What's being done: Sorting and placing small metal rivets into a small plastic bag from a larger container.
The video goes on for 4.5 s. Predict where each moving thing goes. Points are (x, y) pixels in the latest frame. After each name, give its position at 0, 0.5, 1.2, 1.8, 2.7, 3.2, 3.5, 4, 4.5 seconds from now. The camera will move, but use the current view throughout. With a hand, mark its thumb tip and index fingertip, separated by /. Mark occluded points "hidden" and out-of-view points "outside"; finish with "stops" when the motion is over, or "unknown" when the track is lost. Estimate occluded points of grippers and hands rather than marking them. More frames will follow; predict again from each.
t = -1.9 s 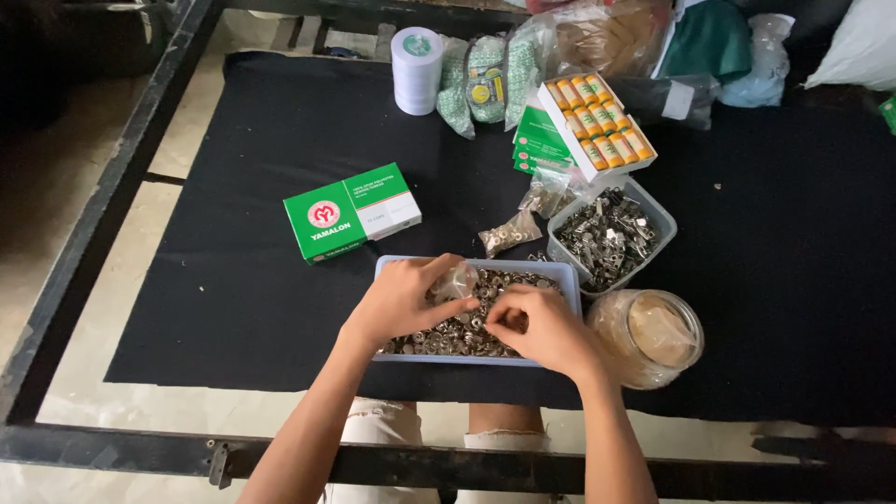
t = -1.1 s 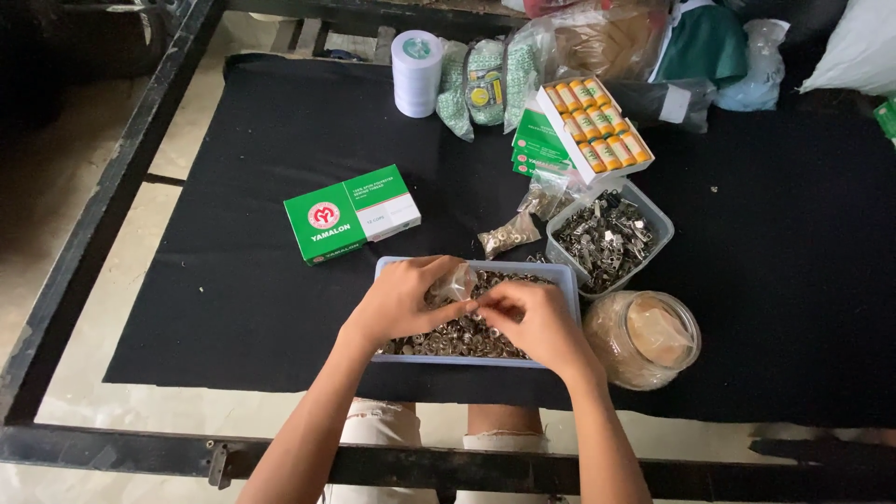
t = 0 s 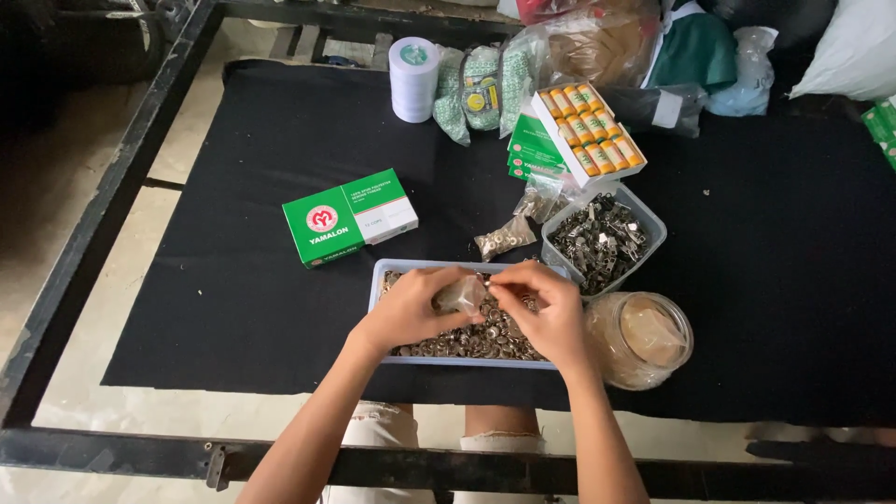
small clear plastic bag: (461, 294) (457, 294) (443, 265) (459, 285) (451, 276) (454, 271) (455, 273) (449, 271) (436, 265)
left hand: (476, 319)/(477, 292) (473, 322)/(470, 284) (455, 272)/(438, 259) (464, 287)/(466, 279) (454, 267)/(464, 258) (456, 272)/(462, 259) (458, 273)/(466, 255) (458, 272)/(466, 264) (448, 261)/(445, 261)
right hand: (493, 290)/(490, 278) (467, 321)/(468, 282) (480, 301)/(479, 288) (469, 323)/(477, 293) (485, 311)/(470, 279) (478, 307)/(471, 278) (483, 305)/(470, 279) (483, 315)/(469, 280) (469, 318)/(457, 295)

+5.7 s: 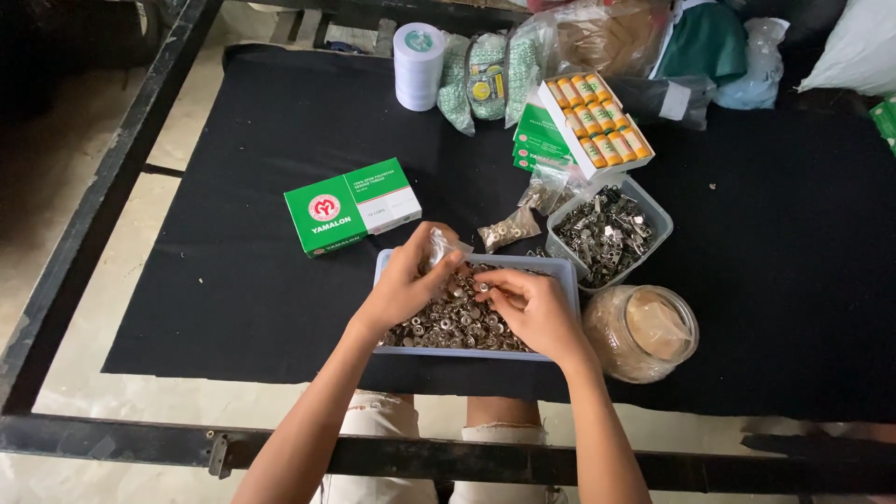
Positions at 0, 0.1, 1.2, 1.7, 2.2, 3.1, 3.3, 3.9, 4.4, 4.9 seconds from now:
small clear plastic bag: (444, 253) (440, 250) (445, 259) (462, 271) (464, 282) (455, 258) (464, 263) (466, 264) (437, 239) (440, 242)
left hand: (460, 256)/(457, 246) (457, 249)/(455, 243) (466, 260)/(457, 266) (458, 250)/(473, 271) (479, 278)/(491, 258) (468, 274)/(457, 254) (475, 277)/(455, 278) (473, 274)/(471, 254) (441, 242)/(449, 219) (446, 243)/(450, 220)
right hand: (492, 293)/(473, 273) (482, 297)/(473, 279) (486, 299)/(473, 271) (508, 274)/(494, 259) (483, 283)/(477, 283) (478, 322)/(472, 320) (482, 286)/(480, 281) (494, 277)/(489, 253) (452, 327)/(446, 317) (452, 317)/(447, 316)

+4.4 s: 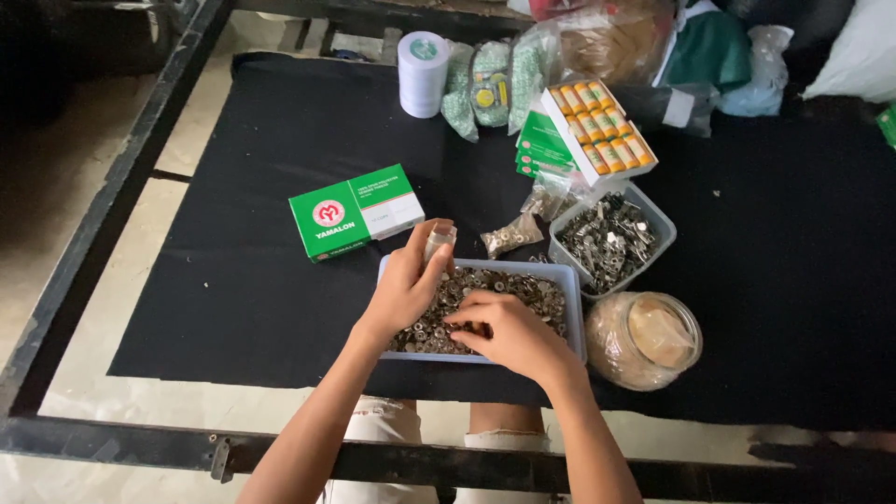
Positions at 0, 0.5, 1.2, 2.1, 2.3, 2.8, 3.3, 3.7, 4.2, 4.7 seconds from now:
small clear plastic bag: (440, 245) (442, 248) (444, 251) (451, 280) stops
left hand: (443, 248)/(451, 226) (448, 249)/(452, 226) (446, 249)/(456, 229) (467, 296)/(469, 283) (471, 292)/(472, 282) (473, 291)/(470, 284) (470, 288)/(469, 285) (473, 284)/(471, 286) (473, 283)/(470, 285) (474, 291)/(469, 279)
right hand: (453, 333)/(448, 323) (454, 323)/(449, 322) (443, 335)/(433, 326) (482, 288)/(478, 279) (485, 283)/(479, 276) (489, 282)/(484, 276) stops

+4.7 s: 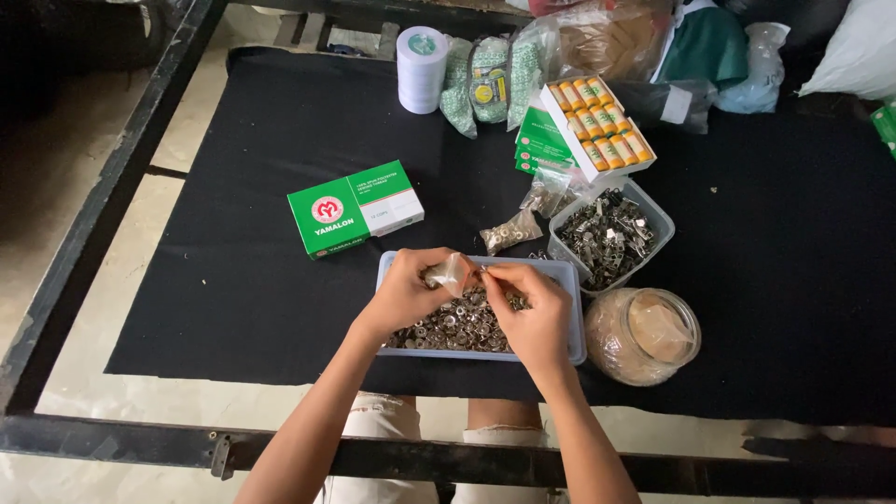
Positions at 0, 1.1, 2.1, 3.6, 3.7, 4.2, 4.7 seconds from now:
left hand: (475, 286)/(470, 275) (479, 309)/(473, 289) (462, 262)/(450, 271) (466, 266)/(469, 265) (464, 278)/(470, 270) (459, 253)/(462, 252) (470, 257)/(459, 281)
right hand: (487, 276)/(488, 270) (475, 291)/(479, 293) (463, 303)/(474, 279) (483, 288)/(478, 273) (483, 285)/(479, 268) (441, 331)/(458, 281) (472, 297)/(465, 286)

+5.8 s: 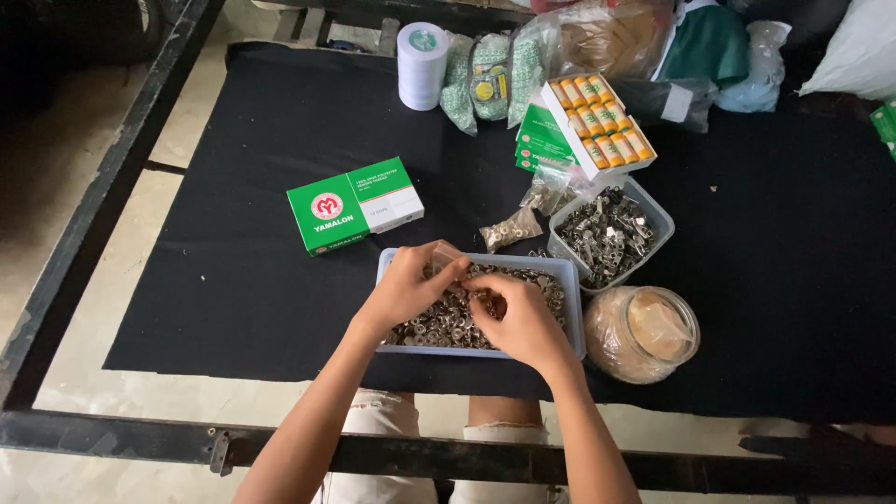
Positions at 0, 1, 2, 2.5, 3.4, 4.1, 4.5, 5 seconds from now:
small clear plastic bag: (441, 262) (447, 266) (418, 245) (428, 246) (437, 251) (444, 260) (440, 255) (436, 249)
left hand: (468, 259)/(461, 274) (475, 269)/(450, 279) (416, 227)/(430, 210) (433, 241)/(439, 218) (443, 245)/(449, 224) (444, 262)/(459, 244) (438, 254)/(455, 239) (433, 249)/(449, 227)
right hand: (467, 303)/(463, 286) (470, 293)/(465, 284) (417, 334)/(432, 280) (475, 311)/(474, 296) (447, 322)/(442, 317) (467, 299)/(473, 291) (433, 313)/(456, 285) (444, 313)/(454, 290)

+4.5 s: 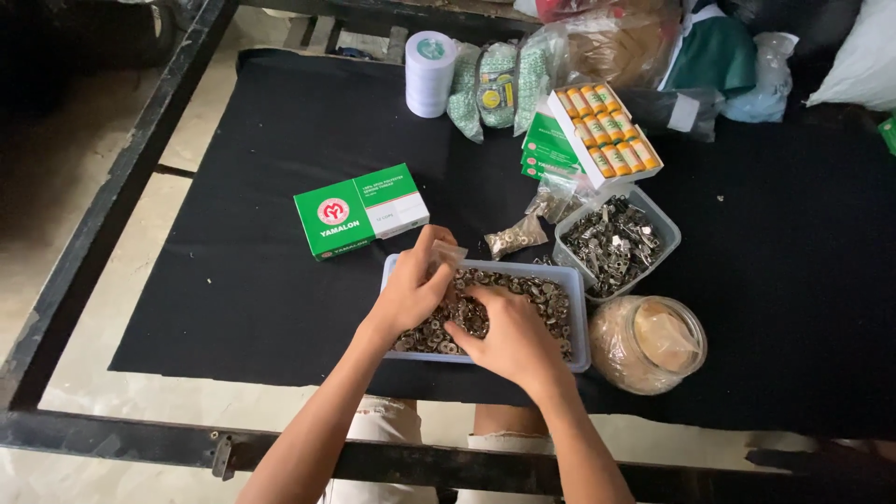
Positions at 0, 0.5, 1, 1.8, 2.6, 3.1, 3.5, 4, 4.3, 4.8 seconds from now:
small clear plastic bag: (445, 262) (442, 256) (453, 272) (456, 278) (457, 277) (450, 275) (448, 290) (448, 291) (449, 296) (461, 292)
left hand: (443, 260)/(460, 246) (439, 256)/(455, 234) (458, 287)/(475, 252) (464, 292)/(487, 254) (483, 298)/(485, 271) (454, 278)/(470, 245) (463, 324)/(474, 269) (460, 309)/(471, 277) (468, 319)/(478, 280) (471, 303)/(485, 279)
right hand: (438, 320)/(461, 292) (448, 320)/(459, 297) (473, 300)/(466, 283) (479, 306)/(479, 279) (486, 311)/(479, 289) (470, 336)/(472, 312) (492, 307)/(484, 301) (482, 323)/(479, 311) (488, 313)/(475, 301) (489, 304)/(490, 286)

